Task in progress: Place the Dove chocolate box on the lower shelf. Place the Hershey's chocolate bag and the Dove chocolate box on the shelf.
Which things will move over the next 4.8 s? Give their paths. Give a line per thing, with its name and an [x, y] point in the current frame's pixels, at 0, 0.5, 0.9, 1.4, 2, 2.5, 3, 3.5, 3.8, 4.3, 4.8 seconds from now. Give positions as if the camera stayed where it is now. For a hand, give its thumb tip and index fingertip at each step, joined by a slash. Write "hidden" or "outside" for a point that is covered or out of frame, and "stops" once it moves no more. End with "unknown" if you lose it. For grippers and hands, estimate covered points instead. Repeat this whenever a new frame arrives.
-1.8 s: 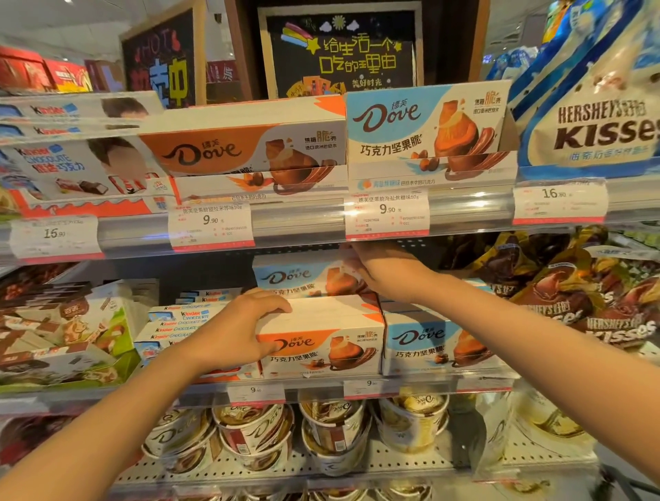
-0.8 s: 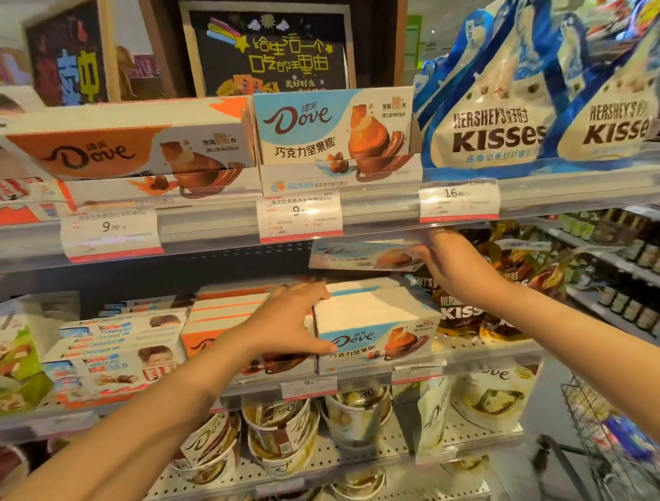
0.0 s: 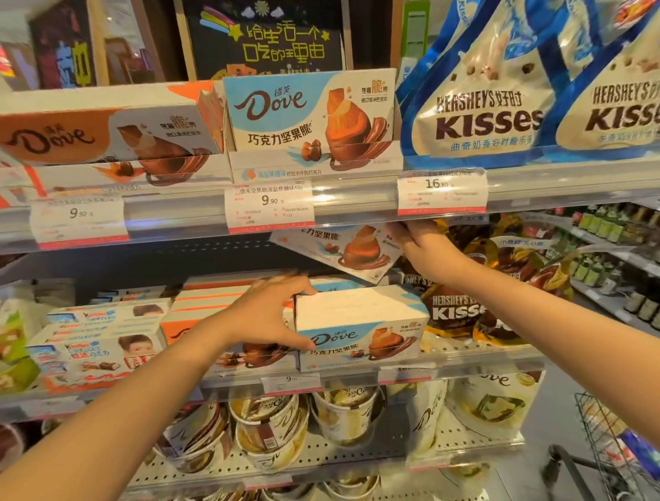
blue Dove chocolate box: [338, 249] [347, 262] [354, 269] [343, 276] hidden hidden hidden hidden hidden hidden hidden
brown Hershey's Kisses bag: [526, 289] [526, 289] [526, 289] [526, 289] [526, 289] [526, 289] [526, 289] [526, 289] [526, 289] [526, 289] [513, 300]
left hand: [316, 344]/[319, 299] [317, 344]/[319, 297] [311, 328]/[295, 278] [318, 337]/[322, 276] [313, 339]/[322, 282] [266, 342]/[270, 294] [265, 338]/[271, 295] [267, 339]/[272, 293] [309, 313]/[309, 260] [457, 287]/[445, 261] [454, 286]/[429, 255]
right hand: [389, 229]/[383, 213] [393, 248]/[382, 236] [397, 262]/[375, 242] [363, 306]/[355, 272] [362, 335]/[354, 271] [323, 332]/[317, 272] [318, 334]/[321, 277] [318, 331]/[318, 275] [337, 310]/[340, 271] [548, 289]/[591, 288] [523, 304]/[527, 265]

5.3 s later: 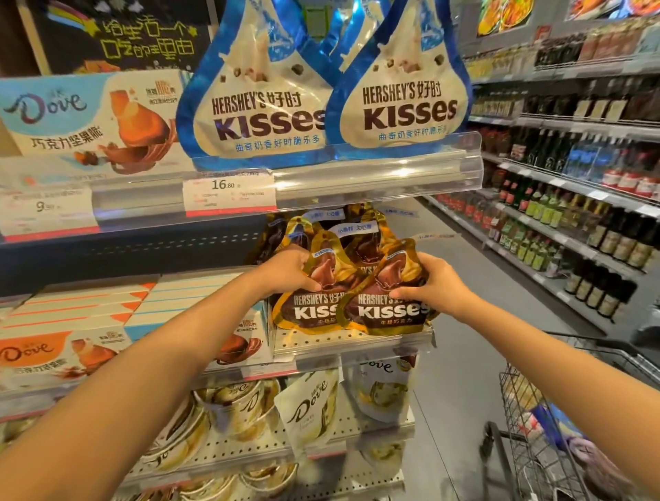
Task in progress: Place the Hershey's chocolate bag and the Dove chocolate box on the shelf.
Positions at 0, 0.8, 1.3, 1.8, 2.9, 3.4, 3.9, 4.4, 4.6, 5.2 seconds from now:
blue and white Hershey's Kisses bag: [404, 95] [404, 95] [405, 93] [398, 89] [406, 66] [330, 3] stops
blue and white Hershey's Kisses bag: [258, 100] [258, 100] [277, 87] [265, 93] [258, 90] [226, 83] stops
row of blue Dove chocolate boxes: [91, 122] [91, 122] [91, 122] [91, 122] [91, 122] [100, 125] [118, 134] [104, 131] [89, 127] [100, 129]
left hand: [322, 288]/[313, 276] [317, 275]/[303, 259] [293, 126]/[254, 47] [278, 126]/outside [226, 116]/[196, 35] [86, 134]/[58, 68] [81, 125]/[71, 102] [53, 118]/[73, 114] [30, 98]/[71, 110] [28, 91]/[74, 98]
right hand: [388, 294]/[395, 264] [439, 236]/[463, 215] [397, 114]/[470, 25] [385, 120]/[442, 5] [350, 105]/[390, 7] [126, 98]/[118, 32] [127, 128]/[156, 75] [116, 119]/[145, 113] [72, 111]/[119, 123] [57, 98]/[119, 121]

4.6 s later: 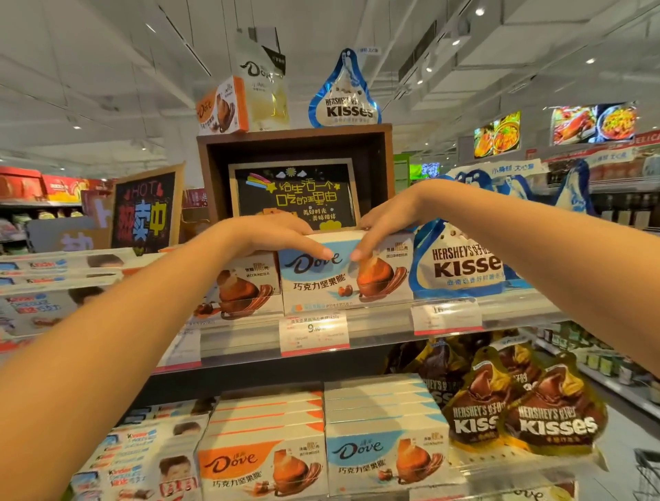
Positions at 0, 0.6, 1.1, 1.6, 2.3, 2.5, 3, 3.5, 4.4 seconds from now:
row of orange Dove chocolate boxes: [235, 287] [235, 287] [204, 282] [199, 282] [198, 286] [197, 286] [209, 283] [211, 284] [218, 285]
left hand: [333, 255]/[322, 255] [333, 250]/[321, 246] [213, 285]/[220, 247] [189, 282]/[202, 254] [185, 284]/[213, 256] [183, 273]/[213, 257] [193, 268]/[207, 255] [194, 265]/[206, 271] [111, 256]/[135, 230]
right hand: [354, 261]/[355, 263] [350, 254]/[352, 261] [252, 256]/[259, 225] [240, 265]/[259, 250] [236, 260]/[251, 263] [238, 263]/[254, 256] [239, 258]/[259, 249] [235, 257]/[251, 257] [158, 244]/[188, 203]

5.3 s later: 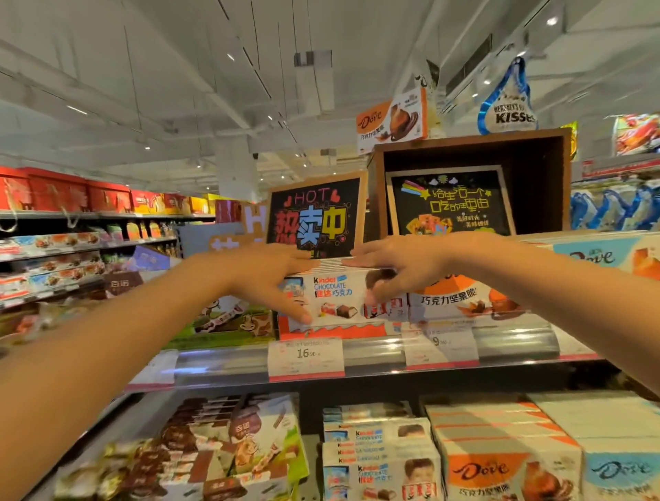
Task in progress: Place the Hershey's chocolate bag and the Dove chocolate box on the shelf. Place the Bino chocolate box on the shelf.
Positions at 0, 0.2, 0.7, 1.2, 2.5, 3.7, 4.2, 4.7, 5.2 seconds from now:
row of Bino cow chocolate boxes: [263, 439] [263, 439] [263, 439] [263, 439] [263, 439] [263, 439] [263, 439] [260, 443] [261, 454]
left hand: [312, 318]/[327, 267] [311, 305]/[325, 271] [297, 307]/[303, 276] [244, 288]/[259, 237] [172, 304]/[194, 257] [161, 281]/[159, 256] [126, 396]/[138, 381] [185, 493]/[217, 433] [200, 446]/[207, 434]
right hand: [360, 298]/[339, 269] [363, 290]/[349, 244] [376, 295]/[370, 277] [292, 278]/[300, 241] [218, 286]/[227, 250] [221, 247]/[235, 243] [181, 393]/[181, 386] [244, 492]/[242, 474] [242, 467]/[239, 433]

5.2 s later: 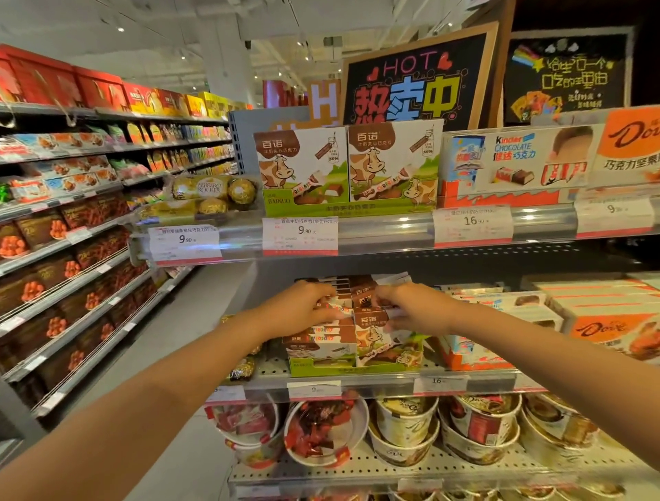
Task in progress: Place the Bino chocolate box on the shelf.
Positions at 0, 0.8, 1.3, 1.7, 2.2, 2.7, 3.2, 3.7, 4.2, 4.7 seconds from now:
left hand: [340, 311]/[337, 304] [370, 334]/[364, 297] [363, 348]/[360, 309] [375, 334]/[363, 277] [367, 345]/[362, 285] [361, 347]/[343, 295] [353, 352]/[343, 298] [361, 346]/[352, 307] [373, 347]/[364, 287] [378, 353]/[358, 288]
right hand: [380, 327]/[368, 303] [372, 289]/[372, 261] [377, 298]/[374, 276] [373, 300]/[367, 288] [379, 342]/[370, 291] [383, 345]/[378, 289] [380, 345]/[370, 294] [380, 344]/[369, 293] [365, 281]/[362, 276] [367, 297]/[367, 294]

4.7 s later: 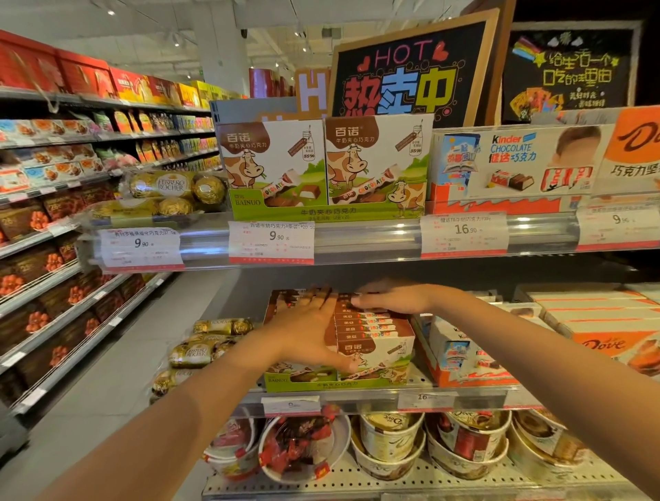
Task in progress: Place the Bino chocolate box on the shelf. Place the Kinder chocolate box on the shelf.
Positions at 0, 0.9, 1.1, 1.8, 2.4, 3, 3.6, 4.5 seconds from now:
row of Bino cow chocolate boxes: [371, 336] [368, 336] [367, 339] [358, 317] stops
left hand: [358, 369]/[341, 294] [357, 362]/[340, 301] [355, 363]/[338, 294] [465, 353]/[452, 306] [463, 351]/[466, 312] [468, 357]/[461, 321] [459, 352]/[457, 312] [457, 354]/[451, 316]
right hand: [349, 306]/[350, 301] [354, 356]/[345, 302] [352, 354]/[346, 289] [510, 340]/[485, 292] [518, 351]/[500, 312] [494, 293]/[479, 287] [490, 311]/[473, 304] [513, 353]/[474, 306]

